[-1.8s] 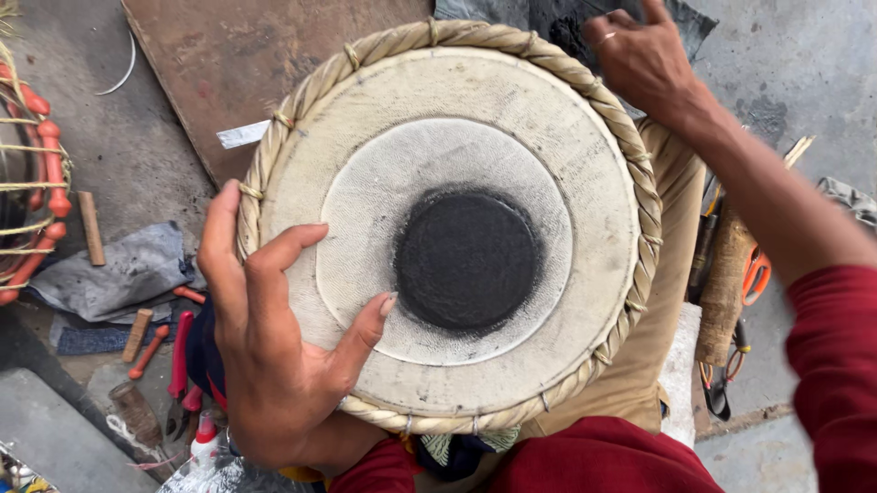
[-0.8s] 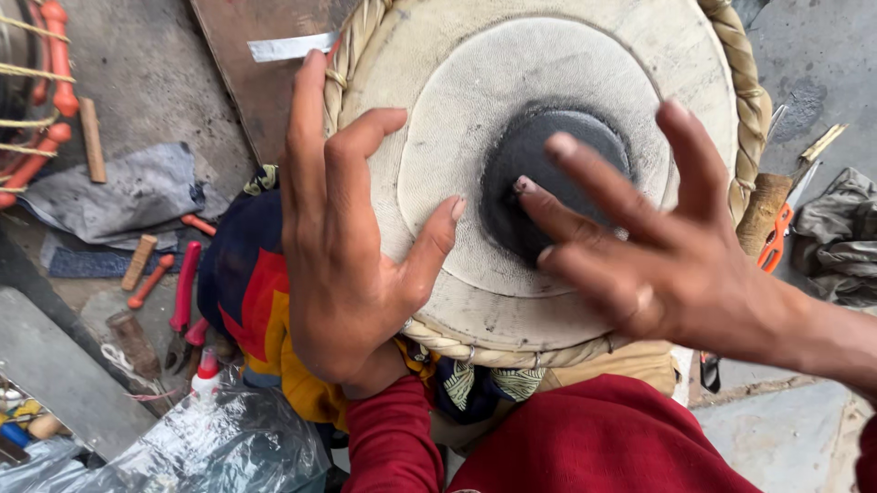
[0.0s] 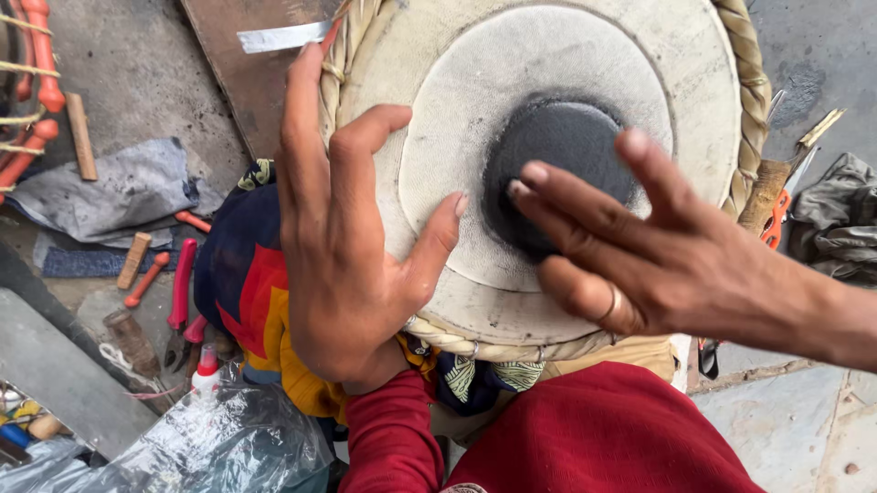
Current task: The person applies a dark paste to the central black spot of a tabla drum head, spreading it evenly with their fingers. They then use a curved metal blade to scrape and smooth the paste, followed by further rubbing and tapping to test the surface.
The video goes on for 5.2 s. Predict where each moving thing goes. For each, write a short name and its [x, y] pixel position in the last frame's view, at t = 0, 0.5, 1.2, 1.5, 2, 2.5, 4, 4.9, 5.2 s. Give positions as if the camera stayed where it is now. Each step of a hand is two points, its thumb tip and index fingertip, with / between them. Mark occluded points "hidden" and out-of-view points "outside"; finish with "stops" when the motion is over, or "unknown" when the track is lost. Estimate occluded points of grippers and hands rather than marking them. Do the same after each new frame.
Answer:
tabla drum with cream head and black spot: [545, 148] [529, 149] [525, 145] [525, 146] [528, 146] [534, 149] [533, 153] [543, 151] [544, 151]
left hand: [456, 199]/[398, 117] [444, 199]/[387, 130] [440, 196]/[384, 124] [441, 194]/[378, 123] [447, 189]/[386, 122] [443, 194]/[385, 128] [454, 200]/[388, 120] [456, 200]/[409, 142] [456, 196]/[412, 143]
right hand: [568, 264]/[545, 253] [603, 226]/[605, 229] [640, 184]/[660, 152] [662, 219]/[689, 196] [635, 218]/[621, 204] [582, 264]/[589, 257] [649, 241]/[631, 216] [624, 217]/[571, 178] [616, 224]/[588, 189]

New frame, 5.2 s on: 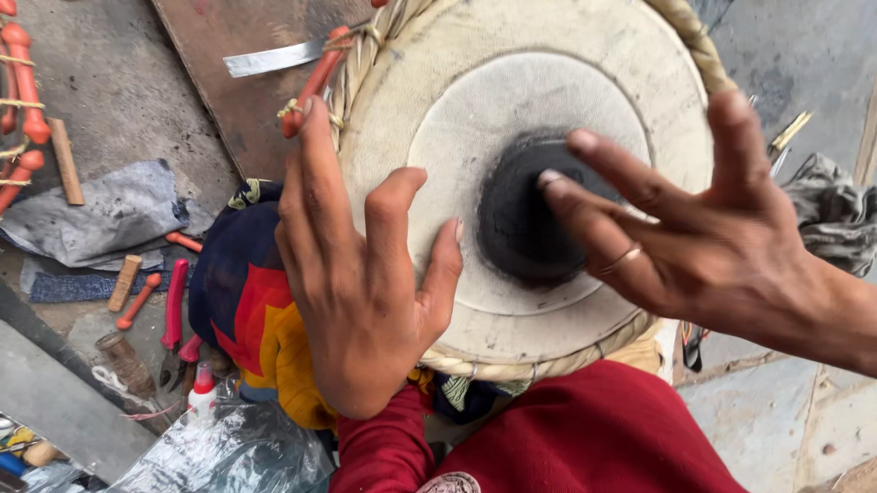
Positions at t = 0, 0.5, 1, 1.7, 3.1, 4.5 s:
left hand: [448, 220]/[405, 174] [444, 213]/[405, 171] [450, 228]/[413, 186] [455, 228]/[417, 177] [453, 223]/[410, 182] [448, 224]/[401, 192]
right hand: [601, 240]/[574, 209] [599, 267]/[563, 253] [618, 255]/[581, 212] [626, 256]/[596, 220] [610, 282]/[571, 258] [610, 296]/[590, 280]

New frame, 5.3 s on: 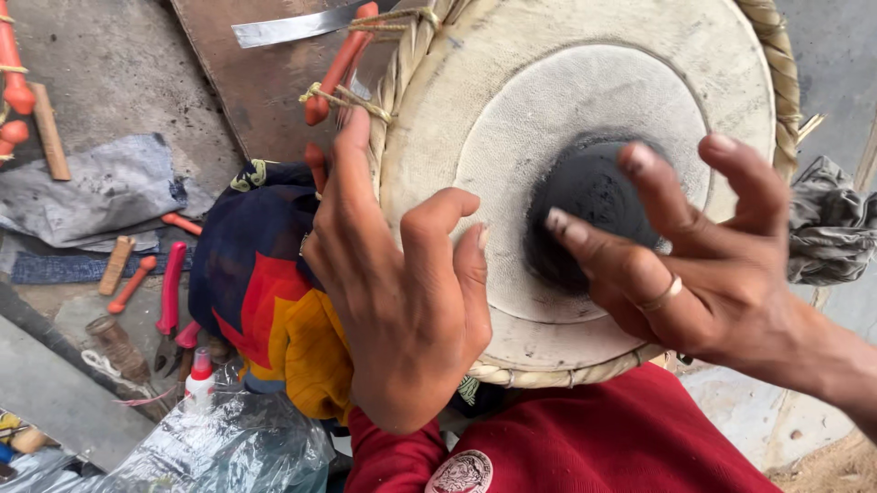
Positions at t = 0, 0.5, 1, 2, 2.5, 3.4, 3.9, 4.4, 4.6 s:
tabla drum with cream head and black spot: [578, 178] [575, 179] [603, 156] [596, 167] [598, 168] [594, 165] [603, 160] [611, 164] [613, 162]
left hand: [477, 224]/[451, 195] [464, 220]/[415, 191] [443, 491]/[455, 438] [452, 131]/[438, 110] [453, 140]/[427, 127] [448, 143]/[420, 131] [456, 148]/[428, 138] [458, 150]/[435, 135] [459, 156]/[435, 140]
right hand: [613, 247]/[587, 226] [684, 283]/[697, 249] unknown

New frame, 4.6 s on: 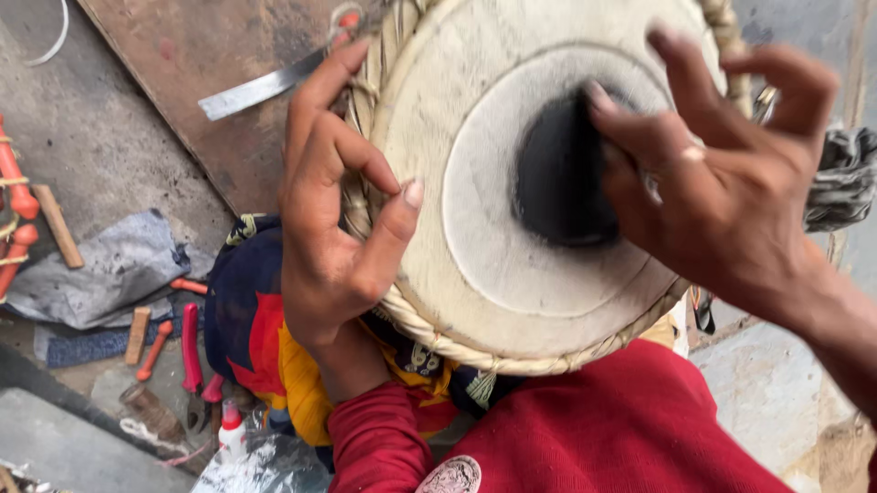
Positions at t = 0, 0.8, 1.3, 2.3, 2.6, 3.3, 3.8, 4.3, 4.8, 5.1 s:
tabla drum with cream head and black spot: [551, 167] [554, 162] [549, 166] [508, 161] [446, 191] [483, 183] [443, 158] [394, 176] [394, 166] [382, 165]
left hand: [408, 189]/[382, 179] [408, 190]/[381, 185] [397, 193]/[375, 181] [371, 323]/[322, 311] [322, 211]/[242, 118] [209, 206]/[281, 73] [296, 131]/[206, 40] [265, 154]/[142, 51] [269, 149]/[155, 41] [268, 140]/[143, 32]
right hand: [622, 157]/[618, 122] [609, 174]/[599, 132] [604, 243]/[571, 232] [665, 109]/[660, 57] [579, 221]/[552, 169] [655, 190]/[777, 141] [615, 191]/[633, 137] [488, 211]/[465, 176] [512, 205]/[493, 175] [481, 216]/[446, 190]

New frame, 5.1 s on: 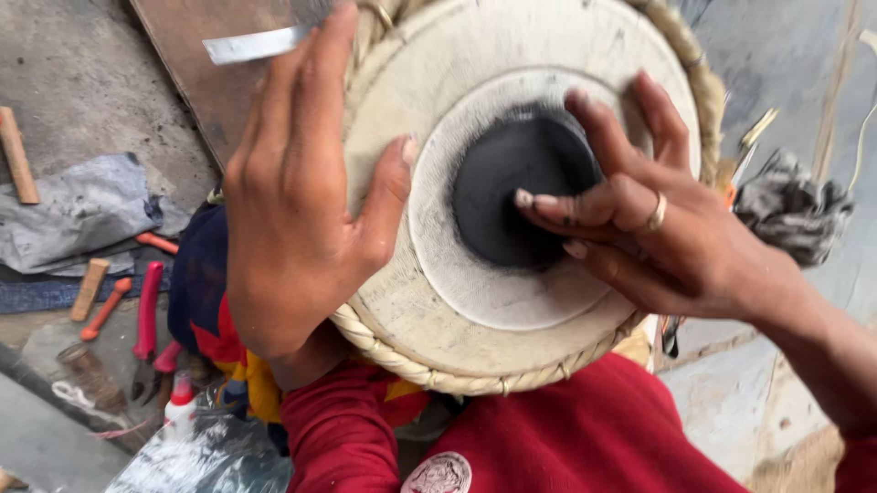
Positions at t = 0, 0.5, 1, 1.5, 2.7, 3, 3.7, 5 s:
tabla drum with cream head and black spot: [518, 186] [531, 186] [537, 189] [534, 189] [517, 183] [528, 185] [531, 183] [535, 178]
left hand: [394, 144]/[333, 23] [405, 143]/[374, 70] [405, 145]/[377, 92] [407, 148]/[380, 98] [404, 149]/[369, 125] [406, 149]/[373, 125] [409, 146]/[381, 126] [406, 156]/[384, 140]
right hand: [570, 244]/[549, 215] [597, 216]/[565, 184] [584, 232]/[543, 222] [604, 251]/[574, 239] [557, 212]/[526, 162] [575, 266]/[553, 253] [593, 255]/[575, 242] [573, 197]/[542, 157]

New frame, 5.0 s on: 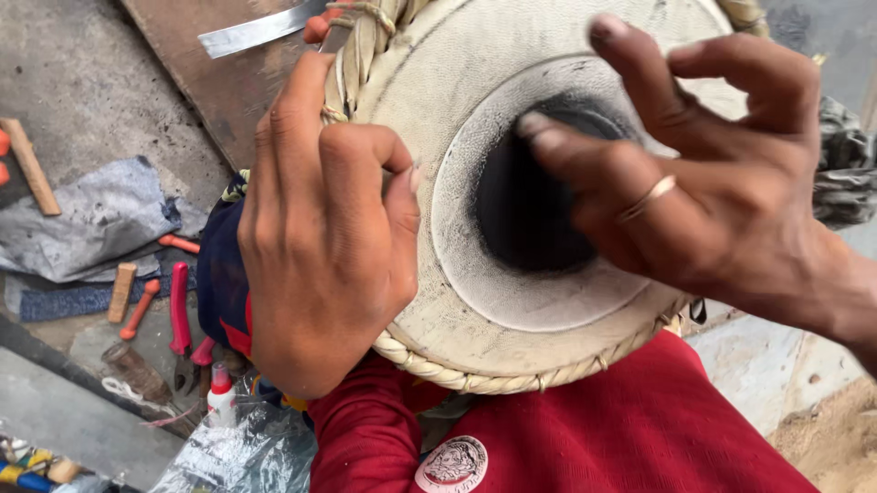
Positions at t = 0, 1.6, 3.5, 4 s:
tabla drum with cream head and black spot: [551, 181] [552, 183] [554, 192] [554, 202]
left hand: [407, 163]/[381, 152] [388, 159]/[365, 148] [397, 174]/[354, 126] [391, 155]/[362, 120]
right hand: [595, 191]/[559, 151] [661, 183]/[660, 152] outside outside

